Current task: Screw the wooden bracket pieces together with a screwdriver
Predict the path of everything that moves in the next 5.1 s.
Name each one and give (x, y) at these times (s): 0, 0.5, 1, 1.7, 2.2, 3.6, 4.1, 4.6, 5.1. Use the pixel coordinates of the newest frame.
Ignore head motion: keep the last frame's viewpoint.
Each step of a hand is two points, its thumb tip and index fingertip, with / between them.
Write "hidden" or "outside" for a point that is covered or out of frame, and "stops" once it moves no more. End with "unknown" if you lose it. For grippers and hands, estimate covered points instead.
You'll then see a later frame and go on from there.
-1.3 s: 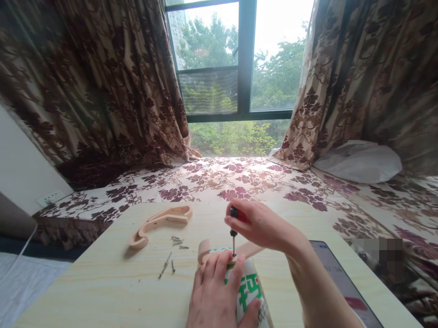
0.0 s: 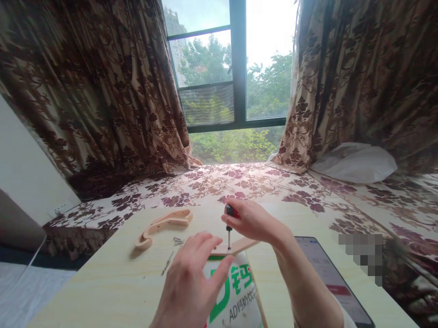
left hand: (226, 254)/(222, 241) (212, 249)/(216, 235) (217, 255)/(217, 246) (217, 255)/(217, 246) (218, 255)/(217, 244) (216, 254)/(217, 235) (216, 255)/(217, 236) (216, 254)/(217, 237) (215, 255)/(215, 239)
right hand: (225, 217)/(230, 218) (222, 216)/(223, 216) (222, 220)/(225, 222) (224, 218)/(225, 216) (224, 218)/(225, 219) (225, 217)/(225, 217) (225, 219)/(219, 216) (224, 217)/(224, 216) (224, 217)/(226, 215)

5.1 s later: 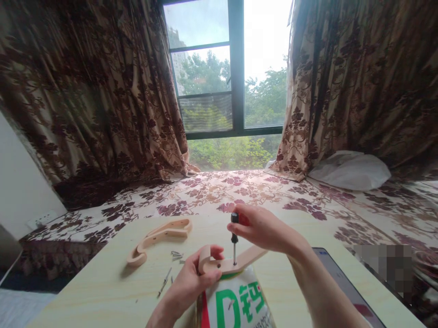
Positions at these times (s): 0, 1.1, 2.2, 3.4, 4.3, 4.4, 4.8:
left hand: (221, 273)/(220, 253) (222, 273)/(220, 256) (231, 313)/(232, 287) (242, 316)/(243, 284) (245, 317)/(243, 281) stops
right hand: (232, 228)/(233, 226) (230, 229)/(226, 225) (228, 233)/(224, 227) (219, 223)/(220, 224) (230, 231)/(231, 227) (229, 232)/(231, 230) (231, 230)/(228, 226)

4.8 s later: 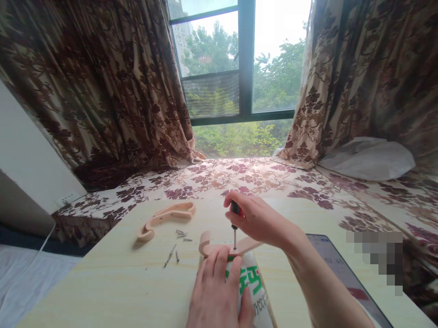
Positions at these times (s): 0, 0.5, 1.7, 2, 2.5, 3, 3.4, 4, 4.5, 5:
right hand: (229, 213)/(227, 209) (229, 213)/(223, 208) (226, 212)/(228, 212) (229, 208)/(231, 210) (232, 211)/(232, 210) (227, 211)/(231, 217) (228, 216)/(225, 217) (230, 214)/(233, 216) (228, 212)/(232, 215) (228, 211)/(228, 214)

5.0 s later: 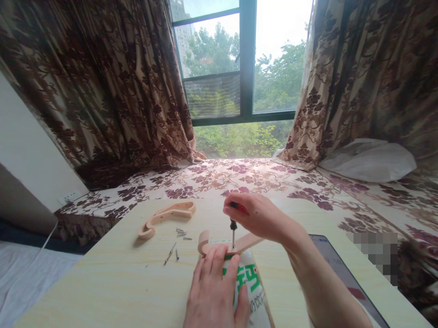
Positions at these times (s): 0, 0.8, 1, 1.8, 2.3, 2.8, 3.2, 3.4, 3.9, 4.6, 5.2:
red and black screwdriver: (233, 223) (233, 222) (232, 223) (234, 223) (234, 222) (231, 225) (233, 223) (233, 223) (230, 232) (234, 228) (233, 231)
left hand: (237, 284)/(238, 257) (239, 284)/(238, 258) (238, 284)/(239, 258) (237, 284)/(238, 257) (238, 285)/(238, 257) (237, 286)/(239, 257) (237, 285)/(239, 257) (237, 285)/(239, 257) (233, 298)/(237, 267) stops
right hand: (227, 210)/(227, 213) (227, 211)/(227, 211) (224, 211)/(230, 214) (227, 213)/(232, 216) (229, 212)/(232, 213) (226, 214)/(226, 217) (227, 211)/(229, 212) (223, 214)/(229, 215) (226, 221)/(227, 223) (229, 217)/(230, 218) (230, 222)/(230, 225)

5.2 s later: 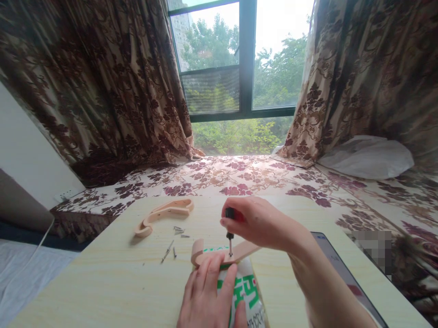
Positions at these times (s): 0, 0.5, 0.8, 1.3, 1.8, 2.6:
left hand: (229, 297)/(234, 266) (233, 297)/(232, 267) (233, 297)/(233, 267) (236, 295)/(234, 265) (237, 300)/(234, 265) (238, 301)/(234, 265)
right hand: (227, 221)/(228, 224) (233, 215)/(239, 219) (236, 226)/(233, 230) (228, 227)/(227, 228) (225, 223)/(229, 227) (225, 228)/(230, 235)

